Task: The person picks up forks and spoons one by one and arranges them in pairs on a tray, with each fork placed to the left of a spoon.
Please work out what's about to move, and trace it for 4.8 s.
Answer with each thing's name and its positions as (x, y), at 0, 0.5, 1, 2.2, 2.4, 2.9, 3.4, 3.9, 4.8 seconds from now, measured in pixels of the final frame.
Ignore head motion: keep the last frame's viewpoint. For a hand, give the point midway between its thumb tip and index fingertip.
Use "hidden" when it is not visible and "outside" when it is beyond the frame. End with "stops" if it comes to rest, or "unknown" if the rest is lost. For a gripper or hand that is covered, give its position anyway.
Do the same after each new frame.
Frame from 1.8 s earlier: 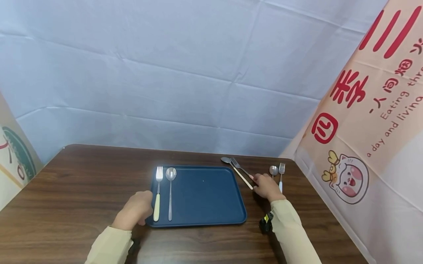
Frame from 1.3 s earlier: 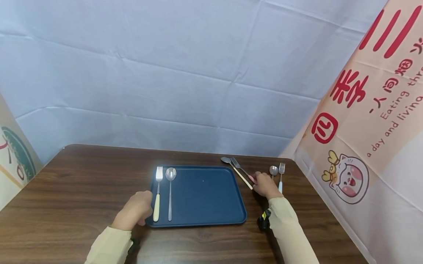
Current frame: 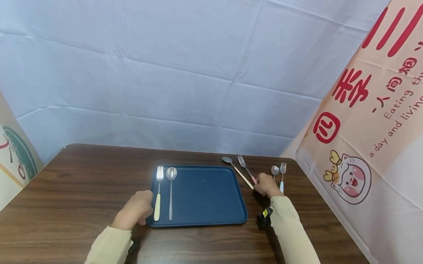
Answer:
pink-handled fork: (250, 173) (252, 170) (250, 170) (235, 178) (232, 180) (225, 182) (219, 184) (214, 188) (203, 192)
right hand: (262, 187) (262, 183) (259, 184) (243, 191) (240, 192) (232, 195) (226, 198) (222, 201) (211, 205)

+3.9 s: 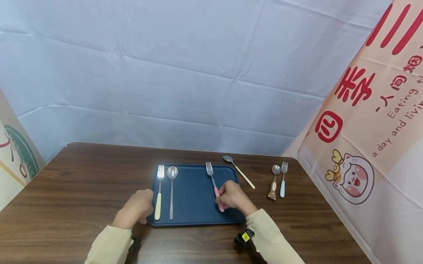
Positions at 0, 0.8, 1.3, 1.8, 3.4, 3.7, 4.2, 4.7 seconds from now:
pink-handled fork: (215, 187) (204, 191) (198, 193) (195, 193) stops
right hand: (223, 200) (212, 204) (205, 206) (200, 207) (197, 205) (197, 205) (200, 203) (202, 206)

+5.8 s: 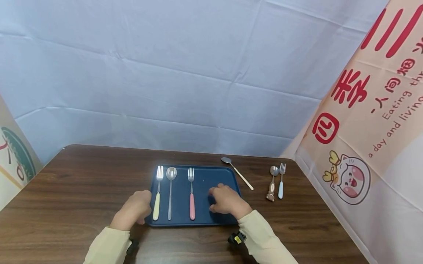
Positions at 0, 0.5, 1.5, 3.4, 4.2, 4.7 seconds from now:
right hand: (214, 201) (224, 192) (241, 182) (251, 185) stops

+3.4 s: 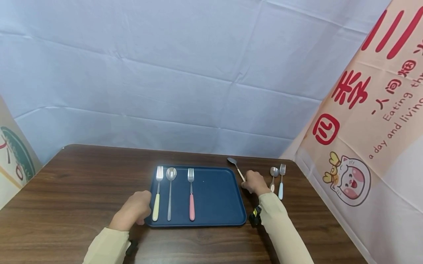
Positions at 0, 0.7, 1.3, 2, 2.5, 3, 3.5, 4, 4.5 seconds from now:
cream-handled spoon: (241, 174) (242, 174) (241, 173) (240, 172) (240, 173) (236, 177) (230, 180) (222, 185) (214, 190)
right hand: (250, 185) (250, 186) (250, 184) (249, 183) (251, 183) (246, 187) (238, 191) (229, 197) (221, 202)

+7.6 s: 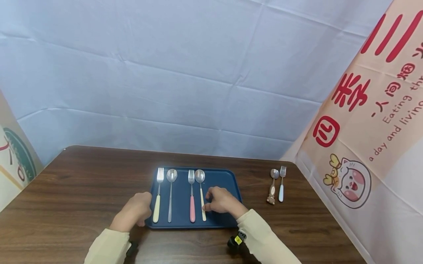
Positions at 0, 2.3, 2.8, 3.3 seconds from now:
right hand: (210, 204) (238, 199) (250, 196) (259, 194)

